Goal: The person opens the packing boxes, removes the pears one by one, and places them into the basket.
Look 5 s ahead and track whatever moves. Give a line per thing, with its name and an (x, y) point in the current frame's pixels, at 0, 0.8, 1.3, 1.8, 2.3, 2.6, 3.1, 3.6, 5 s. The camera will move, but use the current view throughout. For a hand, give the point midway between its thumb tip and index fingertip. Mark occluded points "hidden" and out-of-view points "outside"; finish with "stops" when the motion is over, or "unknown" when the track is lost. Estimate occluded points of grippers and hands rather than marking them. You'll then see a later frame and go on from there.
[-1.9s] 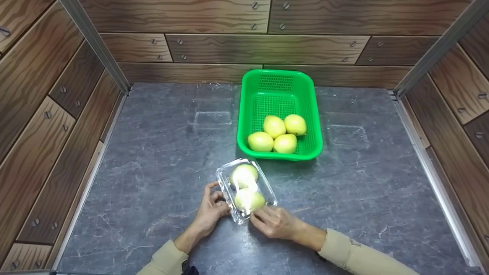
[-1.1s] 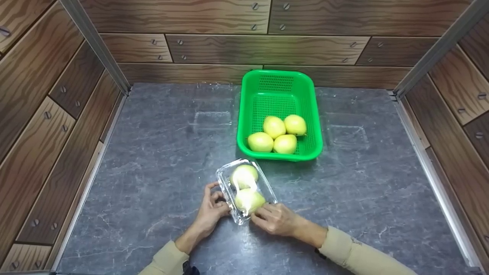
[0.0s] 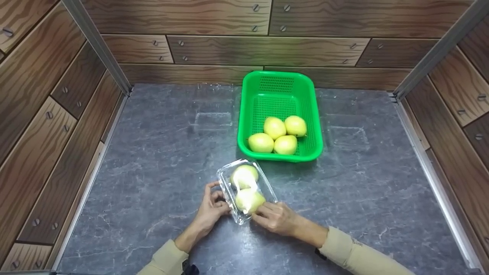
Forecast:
clear plastic clamshell box: (247, 191) (245, 190) (245, 191) (247, 194) (252, 196) (256, 196) (260, 196) (265, 196) (277, 195)
yellow-green pear: (250, 201) (249, 199) (248, 202) (247, 208) (246, 210) (245, 211) (244, 211) (244, 211) (249, 207)
yellow-green pear: (244, 177) (242, 176) (243, 178) (244, 182) (245, 184) (246, 185) (246, 186) (247, 186) (255, 183)

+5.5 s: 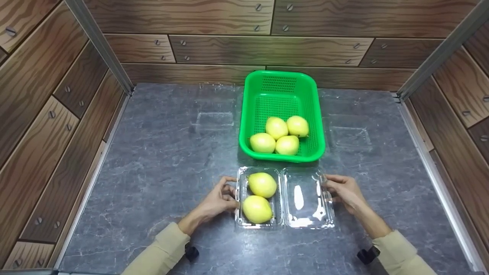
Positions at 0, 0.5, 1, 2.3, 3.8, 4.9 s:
left hand: (246, 196) (249, 196) (249, 195) (259, 198) (275, 215) (274, 213)
right hand: (327, 182) (327, 183) (326, 185) (314, 163) stops

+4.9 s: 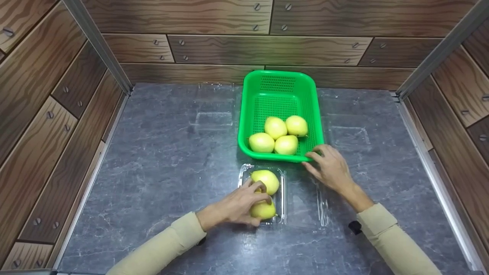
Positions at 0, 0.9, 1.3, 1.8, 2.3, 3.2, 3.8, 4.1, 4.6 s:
yellow-green pear: (262, 207) (260, 153) (263, 136) (267, 128) (263, 124) stops
left hand: (273, 213) (270, 162) (273, 146) (278, 137) (276, 131) (274, 131) (275, 130) (276, 128) (278, 134)

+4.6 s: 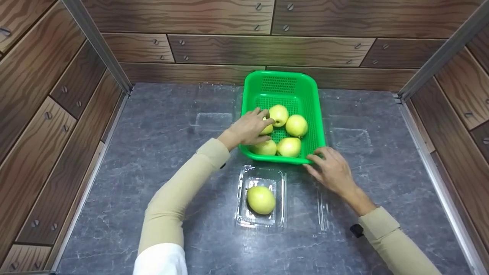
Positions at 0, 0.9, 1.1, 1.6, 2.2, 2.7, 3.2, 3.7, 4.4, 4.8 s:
yellow-green pear: (261, 200) (261, 200) (261, 200) (262, 201) (262, 201) (265, 200) (271, 193) (284, 187) (291, 159) (288, 145)
left hand: (279, 136) (280, 180) (278, 191) (278, 210) (273, 210) (274, 210) (280, 204) (292, 197) (299, 169) (297, 153)

